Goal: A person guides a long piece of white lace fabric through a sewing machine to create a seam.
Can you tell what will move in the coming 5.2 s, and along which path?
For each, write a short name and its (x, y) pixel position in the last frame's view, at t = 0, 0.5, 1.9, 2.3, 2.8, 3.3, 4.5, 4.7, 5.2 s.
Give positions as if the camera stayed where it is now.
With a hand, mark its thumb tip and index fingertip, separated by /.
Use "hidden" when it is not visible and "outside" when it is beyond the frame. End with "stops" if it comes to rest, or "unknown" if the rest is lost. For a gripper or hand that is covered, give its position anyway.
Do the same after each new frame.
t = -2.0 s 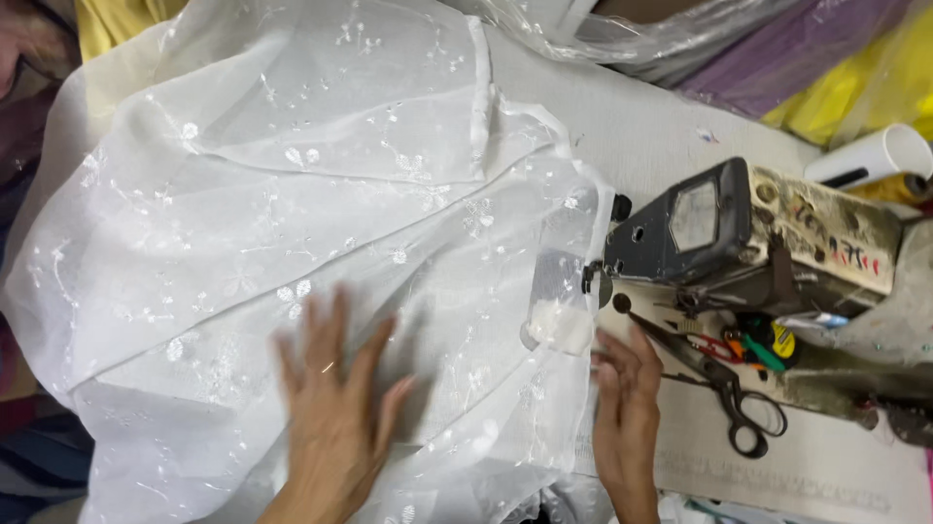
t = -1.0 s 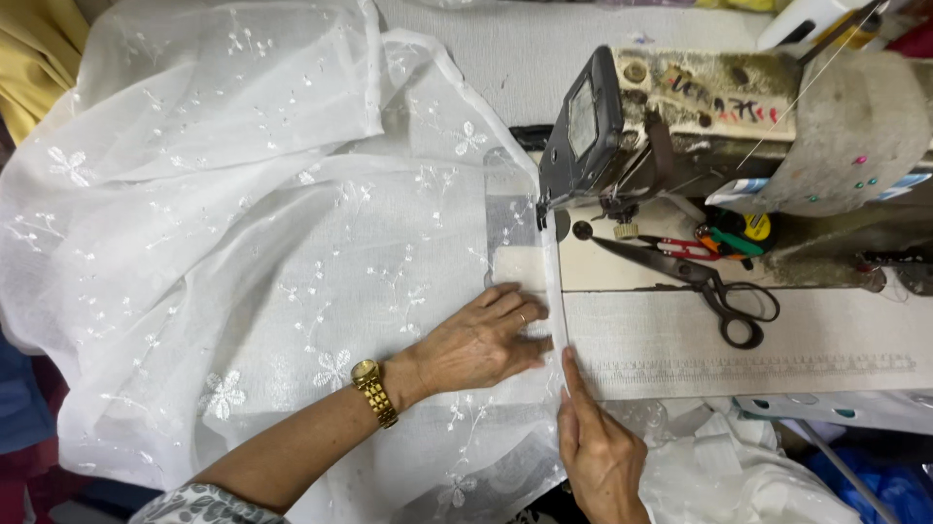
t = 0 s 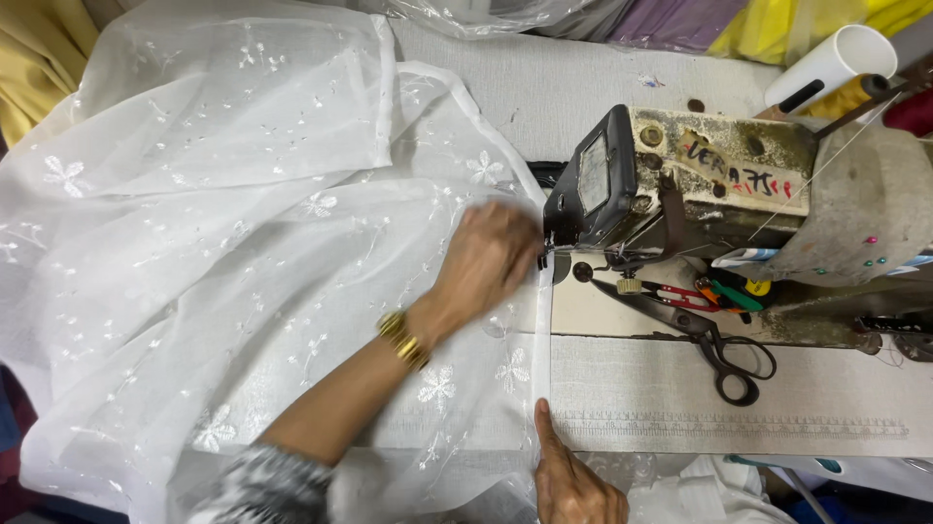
white embroidered lace fabric: (284, 262) (287, 250) (278, 257) (287, 286) (293, 279) (289, 285) (279, 292) (281, 288) (274, 272)
left hand: (535, 245)/(536, 247) (521, 368)/(551, 329) (523, 286)/(565, 277) (360, 377)/(314, 316) (539, 333)/(586, 319) (564, 329)/(568, 334) (543, 371)/(565, 343) (540, 381)/(562, 346) (532, 389)/(560, 348)
right hand: (554, 447)/(545, 410) (565, 441)/(543, 401) (568, 372)/(553, 333) (521, 484)/(551, 466) (570, 467)/(586, 436) (592, 488)/(602, 457) (551, 497)/(564, 467) (552, 493)/(557, 463) (548, 462)/(544, 449)

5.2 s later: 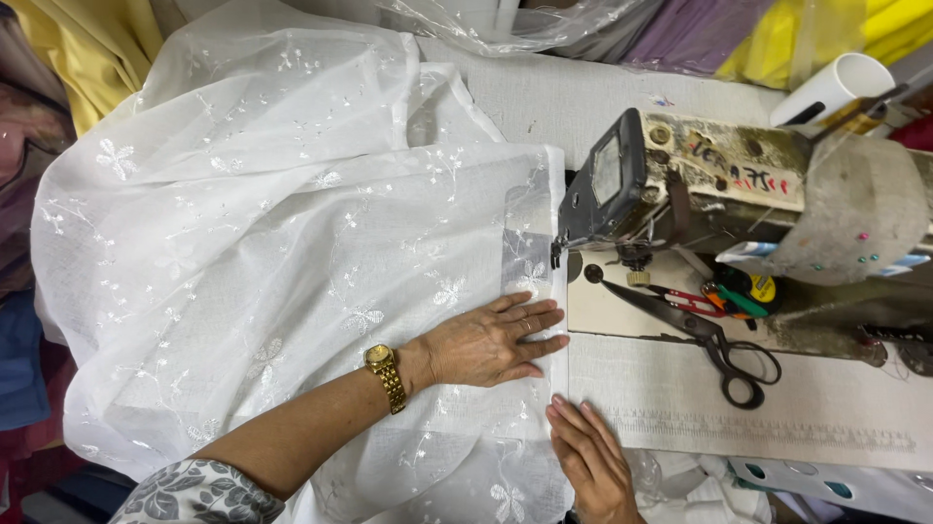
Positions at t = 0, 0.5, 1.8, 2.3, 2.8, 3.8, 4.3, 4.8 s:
white embroidered lace fabric: (306, 255) (309, 249) (307, 229) (309, 229) (309, 214) (310, 248) (312, 244) (315, 231)
left hand: (540, 377)/(567, 340) (542, 362)/(572, 329) (545, 276)/(565, 264) (386, 346)/(349, 281) (484, 242)/(497, 225) (546, 312)/(563, 315) (536, 362)/(561, 336) (542, 370)/(575, 331)
right hand: (553, 444)/(550, 432) (559, 443)/(549, 426) (562, 346)/(548, 335) (565, 328)/(546, 321) (563, 323)/(546, 315) (558, 445)/(568, 408) (561, 450)/(556, 408) (579, 439)/(565, 398)

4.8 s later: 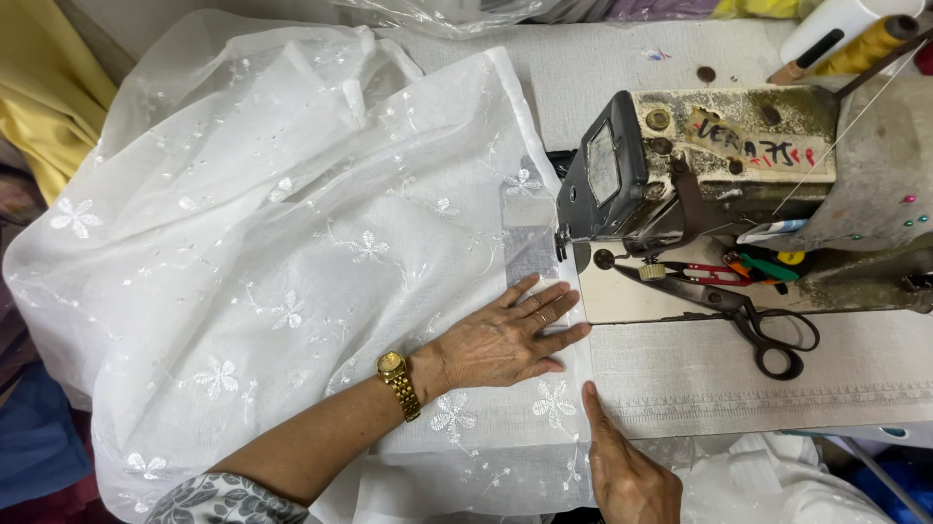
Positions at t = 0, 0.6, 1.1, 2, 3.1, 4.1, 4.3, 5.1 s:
left hand: (562, 370)/(592, 325) (565, 327)/(586, 279) (549, 303)/(580, 265) (569, 321)/(587, 319) (564, 354)/(582, 324) (549, 291)/(570, 267) (472, 341)/(453, 292) (557, 310)/(588, 296)
right hand: (610, 435)/(590, 396) (599, 393)/(590, 348) (595, 368)/(583, 319) (605, 431)/(603, 398) (602, 422)/(586, 388) (599, 362)/(583, 327) (598, 359)/(583, 322) (590, 384)/(622, 344)

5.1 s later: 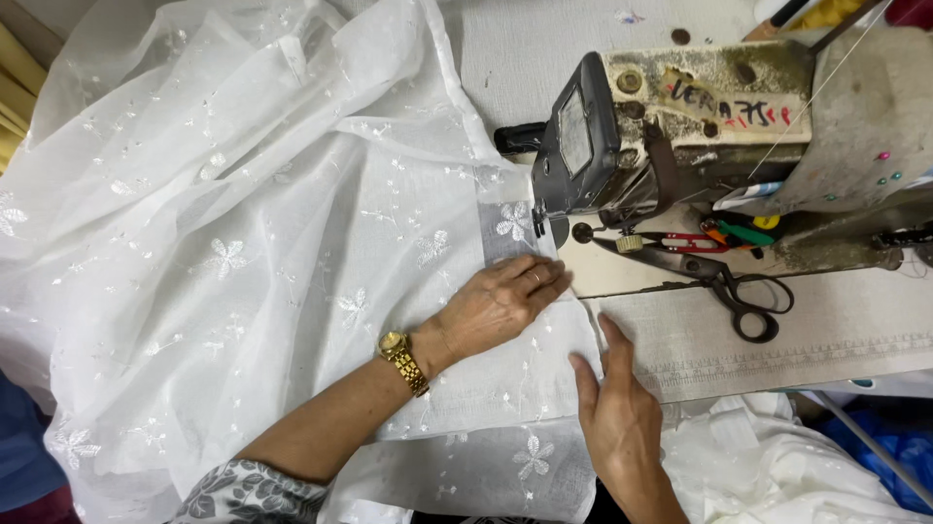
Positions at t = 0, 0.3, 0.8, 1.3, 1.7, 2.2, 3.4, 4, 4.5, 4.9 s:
white embroidered lace fabric: (277, 247) (276, 262) (274, 265) (270, 258) (271, 256) (265, 249) (262, 264) (265, 262) (266, 264) (258, 268)
left hand: (538, 290)/(568, 275) (544, 283)/(560, 288) (539, 288)/(552, 288) (538, 339)/(556, 299) (537, 318)/(555, 286) (536, 277)/(550, 249) (539, 268)/(548, 273) (545, 320)/(552, 277) (539, 291)/(547, 255) (519, 259)/(544, 246)
right hand: (573, 362)/(604, 320) (581, 378)/(590, 345) (573, 380)/(563, 346) (576, 382)/(561, 344) (576, 369)/(563, 332) (572, 334)/(558, 297) (581, 367)/(573, 340) (576, 373)/(566, 336) (579, 345)/(562, 316) (573, 327)/(559, 294)

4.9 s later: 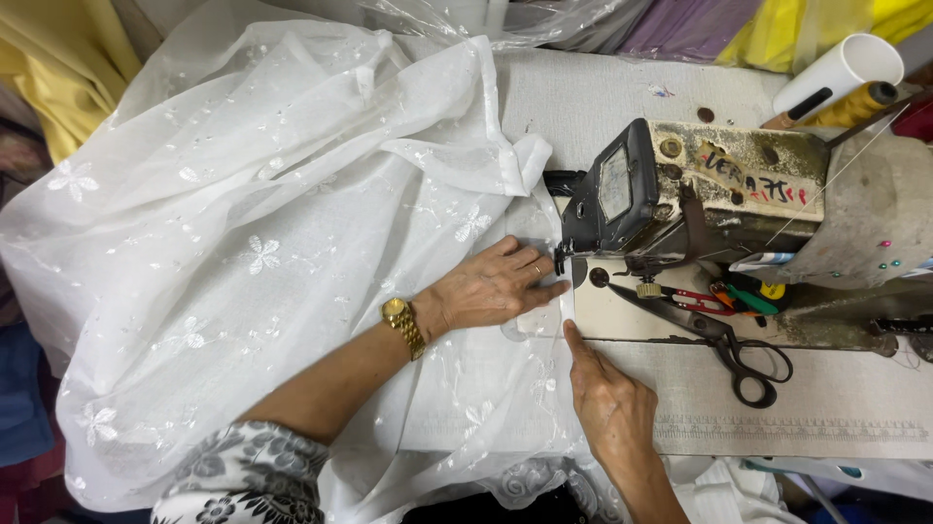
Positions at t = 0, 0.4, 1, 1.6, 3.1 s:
white embroidered lace fabric: (296, 259) (300, 257) (328, 241) (307, 256) (318, 239)
left hand: (540, 287)/(565, 278) (340, 359)/(295, 299) (552, 317)/(582, 303) (556, 312)/(573, 313) (553, 308)/(571, 282)
right hand: (581, 360)/(571, 327) (580, 351)/(571, 318) (579, 341)/(579, 319) (589, 406)/(583, 369) (582, 365)/(574, 327)

